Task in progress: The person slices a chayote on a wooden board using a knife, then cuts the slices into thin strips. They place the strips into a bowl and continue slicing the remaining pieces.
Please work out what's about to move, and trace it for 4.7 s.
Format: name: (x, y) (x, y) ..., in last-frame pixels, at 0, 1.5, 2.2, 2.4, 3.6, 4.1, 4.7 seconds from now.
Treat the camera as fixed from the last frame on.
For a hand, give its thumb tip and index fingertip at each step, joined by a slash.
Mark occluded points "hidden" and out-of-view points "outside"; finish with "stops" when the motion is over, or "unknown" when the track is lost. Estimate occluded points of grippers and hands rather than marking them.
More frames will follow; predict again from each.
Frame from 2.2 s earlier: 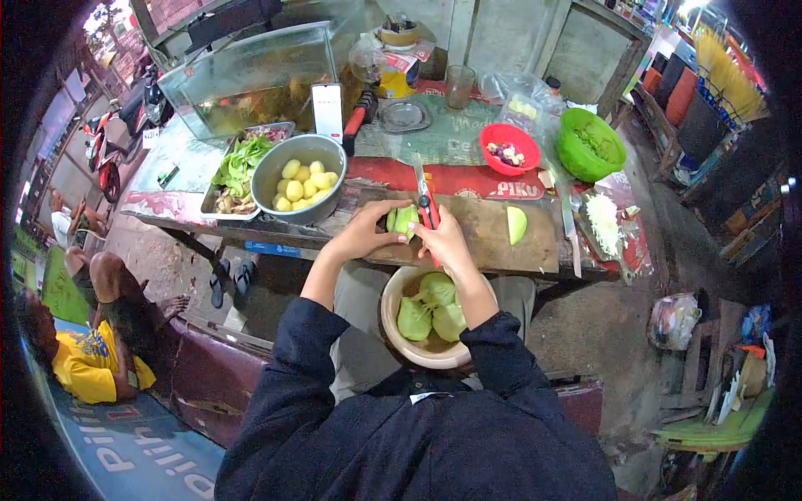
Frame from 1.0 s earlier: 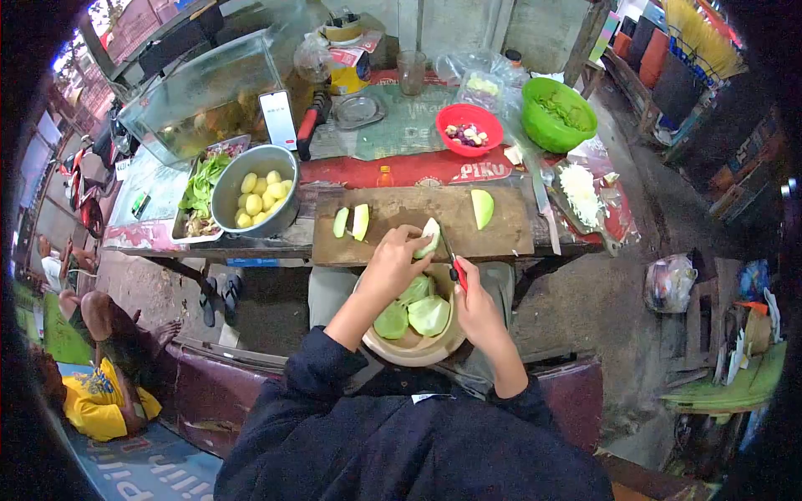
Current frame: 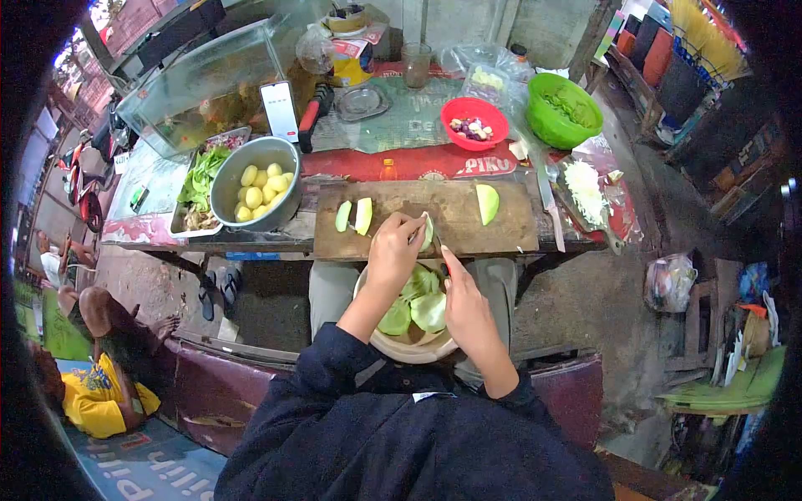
red-handled knife: (441, 248) (438, 254) (445, 255) (434, 251) (439, 264) (431, 269) (424, 261)
pale chayote slice: (426, 232) (425, 235) (423, 235) (424, 237) (421, 239) (418, 242) (414, 243)
left hand: (422, 230)/(422, 218) (422, 221)/(416, 222) (421, 222)/(414, 224) (422, 222)/(414, 226) (417, 229)/(410, 232) (416, 230)/(408, 235) (413, 237)/(406, 239)
right hand: (451, 284)/(449, 249) (444, 285)/(446, 253) (447, 288)/(453, 256) (437, 283)/(440, 253) (443, 297)/(447, 265) (434, 307)/(438, 270) (427, 295)/(431, 259)

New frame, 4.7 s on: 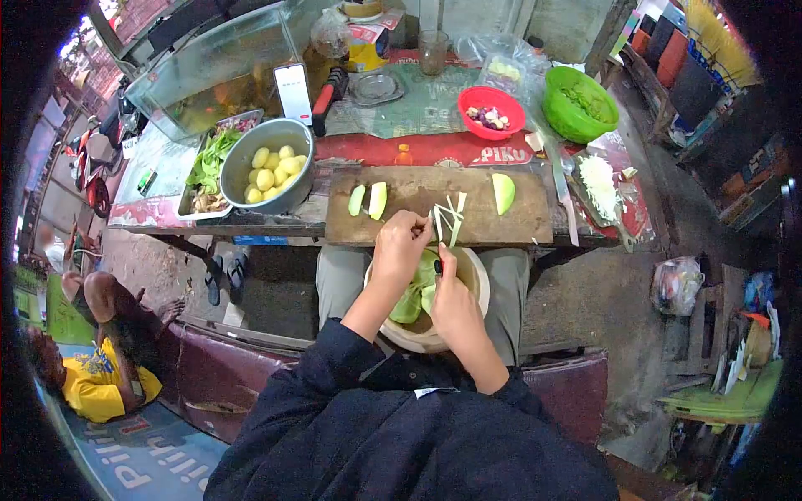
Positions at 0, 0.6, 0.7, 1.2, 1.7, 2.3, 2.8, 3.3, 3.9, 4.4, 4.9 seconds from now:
red-handled knife: (439, 248) (450, 254) (448, 253) (442, 255) (449, 249) (436, 246) (443, 250) (435, 247) (433, 253) (437, 262) (480, 295)
left hand: (428, 223)/(421, 225) (427, 227)/(419, 227) (428, 227)/(420, 226) (432, 241)/(429, 224) (428, 231)/(424, 217) (426, 222)/(424, 216) (426, 223)/(421, 215) (426, 223)/(421, 220) (423, 226)/(418, 224) (421, 224)/(417, 221) (469, 209)/(468, 204)
right hand: (440, 283)/(445, 247) (450, 286)/(457, 254) (449, 285)/(455, 252) (445, 292)/(451, 251) (453, 283)/(457, 253) (437, 282)/(443, 242) (448, 290)/(453, 257) (438, 288)/(443, 255) (435, 293)/(440, 257) (443, 306)/(449, 267) (491, 325)/(489, 291)

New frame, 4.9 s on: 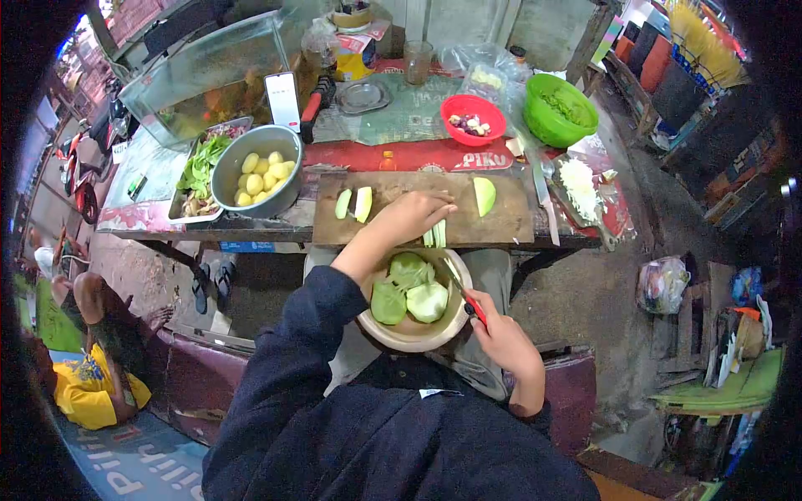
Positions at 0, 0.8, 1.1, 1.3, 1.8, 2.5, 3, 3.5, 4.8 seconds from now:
red-handled knife: (464, 293) (459, 293) (469, 303) (528, 322) (691, 429) (703, 431) (658, 340) (567, 275) (548, 281)
bunch of chayote strips: (436, 230) (413, 267) (412, 278) stops
left hand: (452, 211)/(451, 207) (420, 281)/(426, 267) (419, 295)/(417, 274) (390, 280)/(386, 270) (364, 224)/(368, 180) (354, 222)/(351, 190) (362, 227)/(364, 188) (365, 225)/(365, 188) (368, 216)/(375, 181)
right hand: (476, 322)/(472, 289) (481, 317)/(470, 292) (492, 326)/(485, 302) (505, 336)/(502, 321) (663, 495)/(650, 475) (690, 490)/(674, 494) (668, 388)/(672, 395) (573, 277)/(564, 289) (550, 283)/(537, 290)

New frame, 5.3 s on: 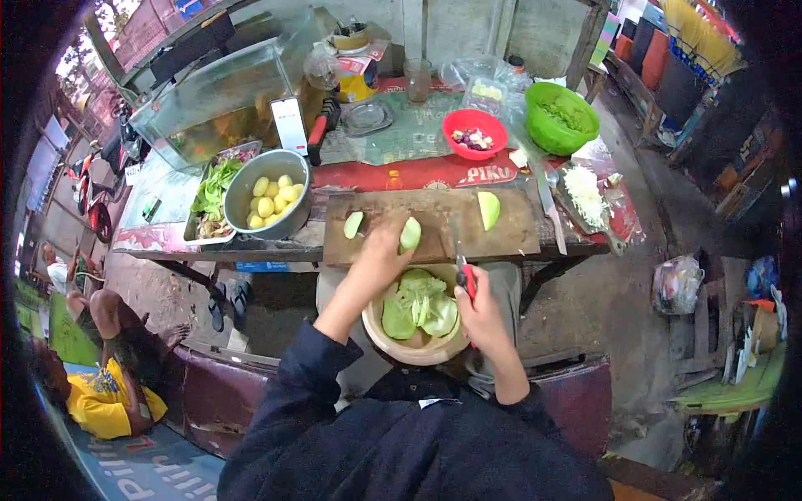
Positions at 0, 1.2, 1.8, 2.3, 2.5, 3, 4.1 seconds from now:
red-handled knife: (461, 261) (429, 249) (429, 249) (431, 259) (437, 249) (422, 246) (424, 256)
left hand: (410, 251)/(407, 212) (413, 237)/(412, 229) (413, 235)/(411, 226) (412, 235)/(410, 226) (412, 235)/(408, 229) stops
right hand: (459, 285)/(465, 265) (434, 277)/(432, 245) (439, 283)/(436, 251) (437, 294)/(436, 261) (442, 283)/(442, 249) (429, 279)/(428, 246) (427, 290)/(430, 255)

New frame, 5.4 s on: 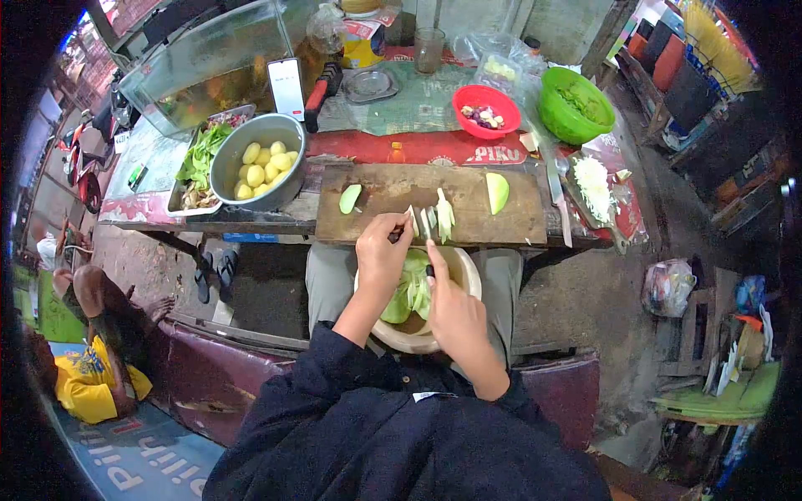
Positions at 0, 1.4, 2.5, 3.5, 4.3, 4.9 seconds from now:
left hand: (409, 224)/(405, 216) (402, 217)/(401, 209) (411, 207)/(407, 201) (409, 212)/(407, 207) (405, 212)/(401, 209) (402, 230)/(394, 231)

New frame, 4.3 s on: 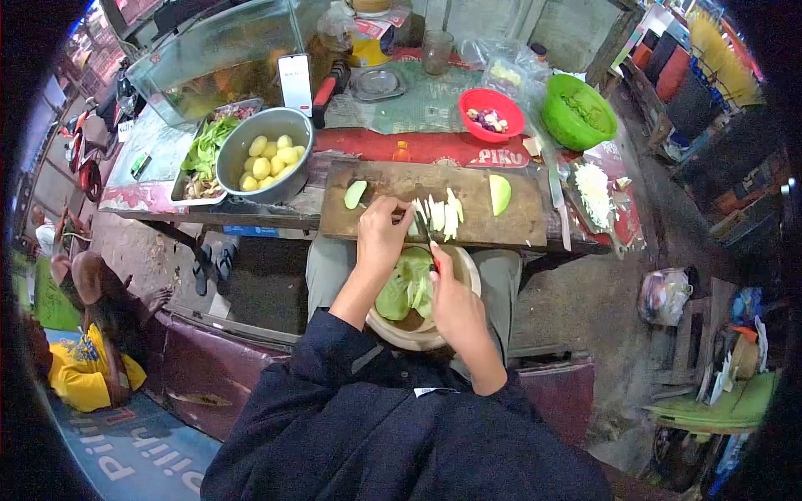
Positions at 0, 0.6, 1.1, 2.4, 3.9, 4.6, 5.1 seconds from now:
red-handled knife: (430, 242) (419, 246) (415, 246) (418, 232) (415, 246) (416, 247) (411, 243)
small green chayote slice: (355, 194) (355, 194) (355, 194) (403, 219) stops
left hand: (410, 210)/(405, 207) (406, 228)/(398, 228) (405, 227)/(398, 230) (400, 211)/(398, 202) (400, 217)/(395, 219) (397, 221)/(392, 222) (396, 222)/(391, 222)
right hand: (435, 275)/(438, 246) (421, 282)/(426, 248) (416, 279)/(422, 246) (425, 269)/(426, 237) (421, 286)/(423, 249) (421, 287)/(425, 249) (414, 277)/(417, 243)

